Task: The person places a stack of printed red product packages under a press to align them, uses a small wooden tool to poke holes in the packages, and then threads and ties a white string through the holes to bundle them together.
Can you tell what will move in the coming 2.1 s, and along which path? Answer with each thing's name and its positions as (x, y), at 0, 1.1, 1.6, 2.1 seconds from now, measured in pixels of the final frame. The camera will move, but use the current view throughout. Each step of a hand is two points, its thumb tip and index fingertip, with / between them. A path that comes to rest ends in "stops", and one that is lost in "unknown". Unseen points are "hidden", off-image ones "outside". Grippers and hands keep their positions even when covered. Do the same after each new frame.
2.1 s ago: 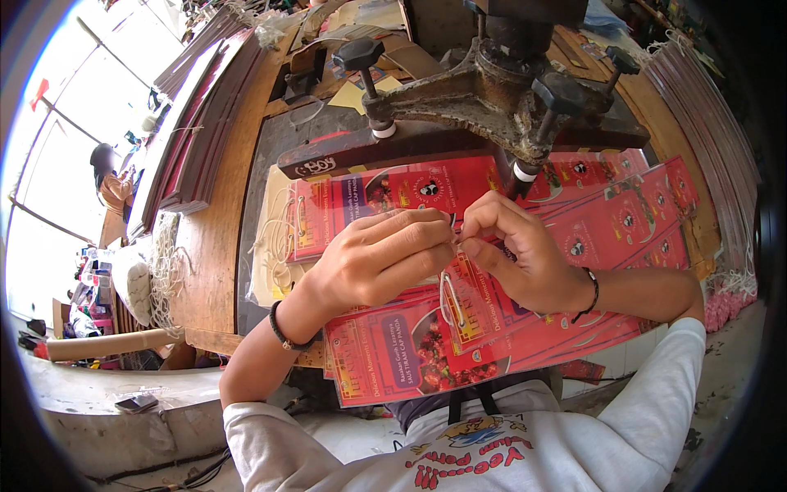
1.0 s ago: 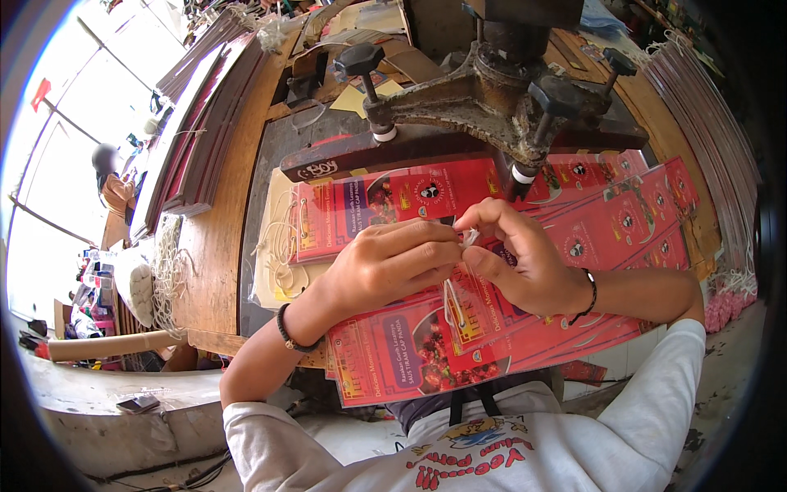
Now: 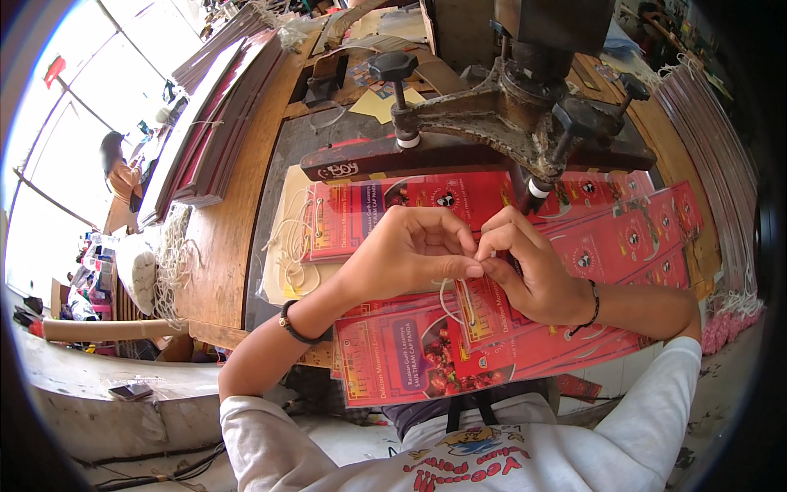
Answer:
right hand: (481, 263)/(480, 254) (483, 259)/(482, 253) (482, 251)/(483, 243) (477, 260)/(469, 243)

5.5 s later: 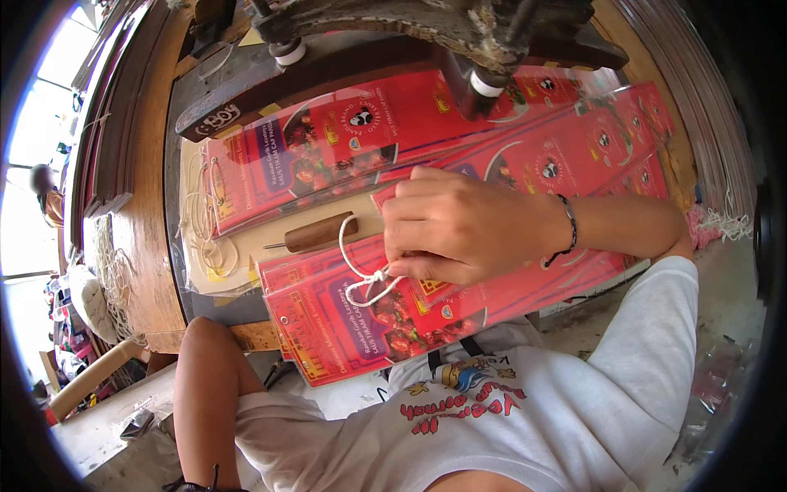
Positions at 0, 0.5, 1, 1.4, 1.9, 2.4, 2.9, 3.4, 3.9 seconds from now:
single red printed package: (541, 178) (531, 175) (539, 164) (559, 148) (536, 132) (509, 119) (403, 116) stops
white string loop: (365, 271) (345, 248) (375, 245) (362, 210) (362, 210) hidden hidden hidden hidden
small wooden-handled awl: (317, 232) (317, 232) (317, 232) (317, 232) (317, 232) (317, 232) (317, 232) (118, 222) hidden
left hand: outside outside (401, 296)/(397, 239) (365, 248)/(361, 203) (156, 238)/(151, 222) (323, 231)/(303, 165) (186, 224)/(176, 200) (135, 213)/(125, 201) (168, 186)/(155, 189)
right hand: (401, 271)/(410, 257) (390, 271)/(401, 240) (434, 308)/(443, 263) (474, 279)/(460, 230) (534, 204)/(513, 163) (444, 229)/(419, 176) (549, 227)/(544, 211) (634, 140)/(629, 138) (634, 101)/(640, 84)

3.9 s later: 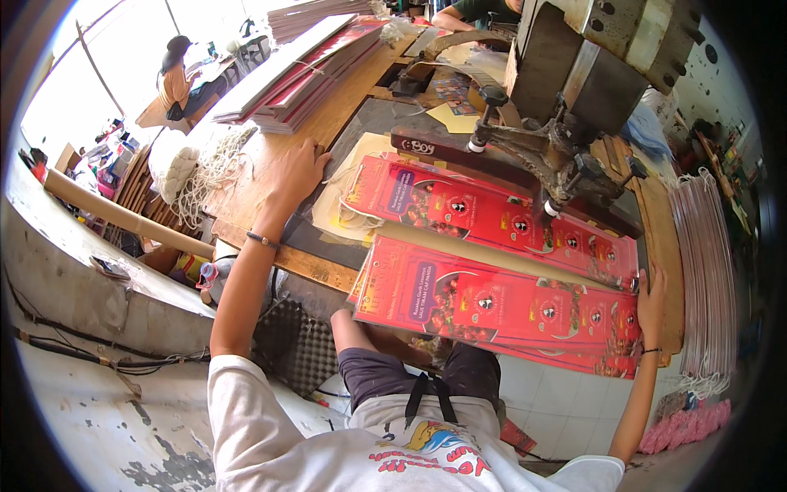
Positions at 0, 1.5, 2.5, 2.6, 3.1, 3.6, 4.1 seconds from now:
stack of red printed packages: (494, 218) (498, 230) (506, 338) (508, 342) (528, 336) (529, 210) (503, 233)
left hand: (327, 153)/(313, 146) (379, 169)/(371, 160) (339, 365)/(322, 307) (342, 378)/(325, 321) (343, 313)/(315, 235) (365, 161)/(359, 124) (376, 203)/(351, 134)
right hand: (646, 273)/(656, 263) (629, 253)/(632, 256) (627, 246)/(633, 259) (631, 246)/(634, 264) (686, 292)/(669, 294) (676, 280)/(672, 267) (654, 286)/(658, 272)

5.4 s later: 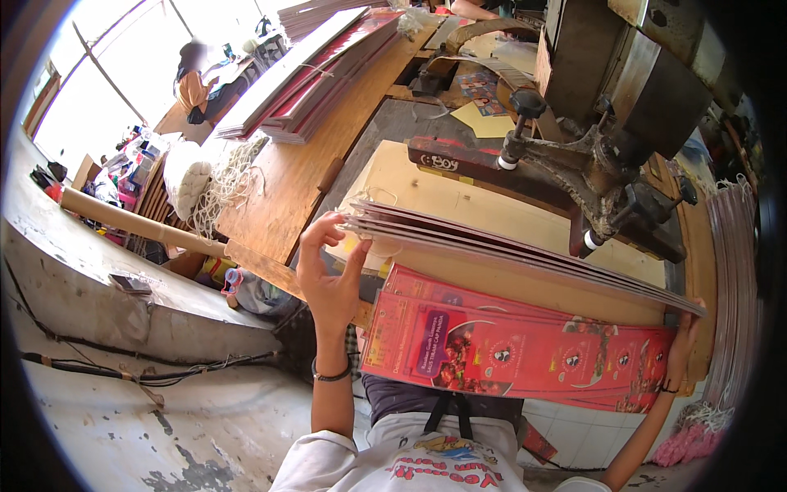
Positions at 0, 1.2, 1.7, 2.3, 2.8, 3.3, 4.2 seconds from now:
stack of red printed packages: (523, 262) (552, 270) (569, 348) (536, 427) (498, 444) (462, 433) (443, 448)
left hand: (369, 244)/(339, 213) (370, 247)/(355, 216) (304, 307)/(279, 268) (249, 321)/(250, 281) (322, 401)/(332, 336) (308, 390)/(300, 336) (318, 398)/(299, 338)
right hand: (689, 312)/(696, 297) (664, 309)/(678, 288) (700, 337)/(715, 323) (648, 449)/(659, 418) (621, 443)/(632, 399) unknown

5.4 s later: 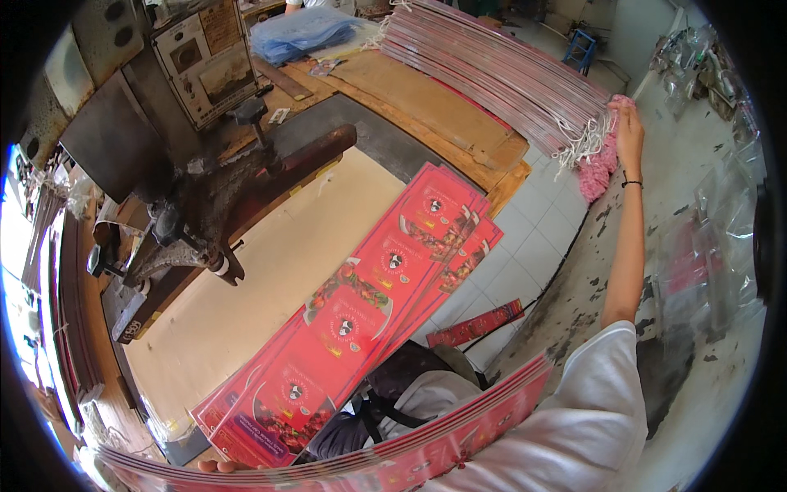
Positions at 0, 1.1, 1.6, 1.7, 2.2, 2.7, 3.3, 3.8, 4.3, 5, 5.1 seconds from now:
stack of red printed packages: (369, 467) (301, 425) (290, 451) (283, 448) (302, 459) (226, 442) hidden (181, 12) (314, 249) outside outside
left hand: outside/(178, 455) outside/(198, 415) (151, 491)/(138, 434) outside/(133, 456) outside unknown
right hand: (623, 102)/(613, 105) (461, 394)/(398, 360) (481, 397)/(393, 383) (476, 393)/(383, 385) (460, 386)/(364, 390) (419, 345)/(305, 340) (273, 243)/(229, 58) unknown

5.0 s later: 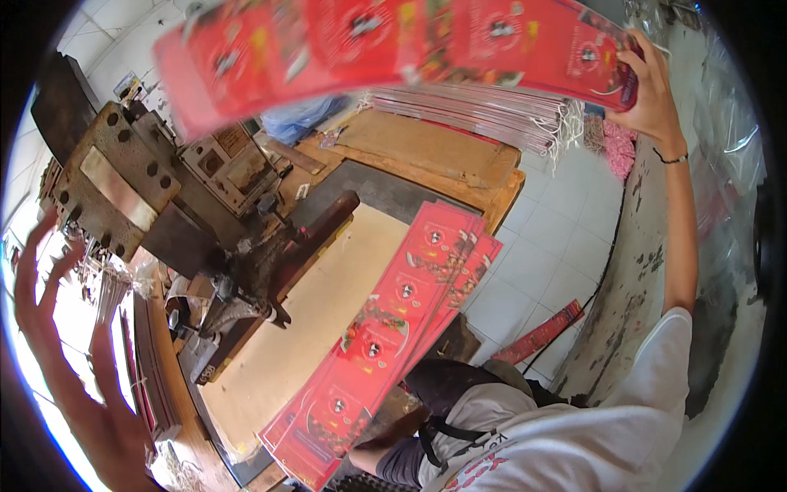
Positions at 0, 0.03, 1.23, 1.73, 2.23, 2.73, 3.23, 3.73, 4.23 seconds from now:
stack of red printed packages: (400, 43) (409, 28) (464, 53) (464, 51) (467, 52) (461, 51) (472, 53) (470, 64) (462, 52)
left hand: (148, 338)/(101, 282) (177, 354)/(138, 304) (390, 415)/(363, 354) (391, 413)/(365, 353) (391, 418)/(365, 351) (394, 415)/(367, 353) (390, 411)/(369, 358) (383, 416)/(365, 371) (385, 408)/(368, 359)
right hand: (611, 93)/(618, 48) (618, 94)/(626, 48) (518, 71)/(513, 54) (521, 76)/(511, 58) (526, 74)/(520, 57) (521, 68)/(522, 60) (461, 34)/(489, 40) (440, 76)/(446, 52) (425, 56)/(437, 28)

